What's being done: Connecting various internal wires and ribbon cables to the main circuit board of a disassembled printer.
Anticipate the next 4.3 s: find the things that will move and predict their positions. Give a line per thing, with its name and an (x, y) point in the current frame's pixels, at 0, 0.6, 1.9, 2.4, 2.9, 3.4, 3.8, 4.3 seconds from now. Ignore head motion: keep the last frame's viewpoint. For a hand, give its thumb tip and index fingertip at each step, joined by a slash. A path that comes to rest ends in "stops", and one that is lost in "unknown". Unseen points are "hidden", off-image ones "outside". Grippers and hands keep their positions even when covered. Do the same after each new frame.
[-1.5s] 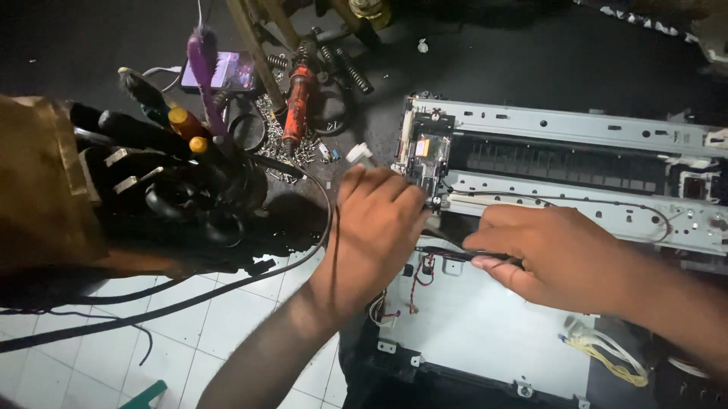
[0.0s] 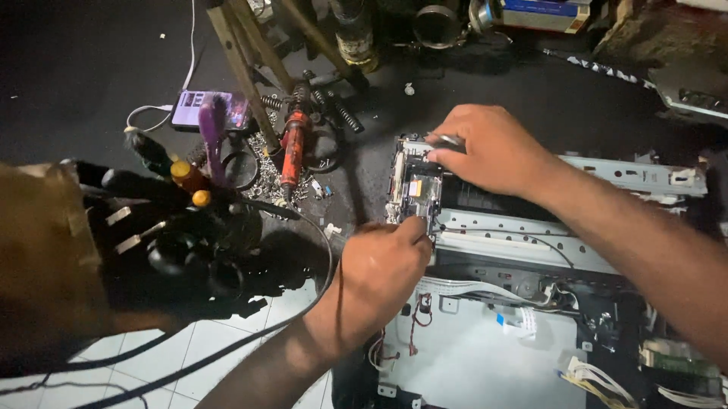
black printer module with orange label: (422, 195) (421, 192) (425, 167) (430, 168) (431, 177) (432, 183) (448, 181) (440, 189)
metal tweezers: (447, 142) (447, 136) (455, 127) (456, 121) (470, 122) (469, 125) (491, 130) (478, 130)
grey cable with white connector: (334, 232) (335, 239) (340, 217) (343, 209) (340, 215) (339, 217) (345, 208) (358, 186)
left hand: (404, 257)/(411, 259) (397, 255)/(405, 263) (410, 235)/(411, 244) (422, 213)/(419, 233) (420, 236)/(412, 252) (421, 240)/(414, 248) (424, 237)/(427, 242) (396, 238)/(401, 204)
right hand: (435, 151)/(430, 147) (429, 160)/(430, 151) (437, 137)/(438, 147) (438, 130)/(440, 141) (444, 140)/(445, 149) (442, 142)/(444, 153) (467, 143)/(459, 154) (458, 141)/(452, 152)

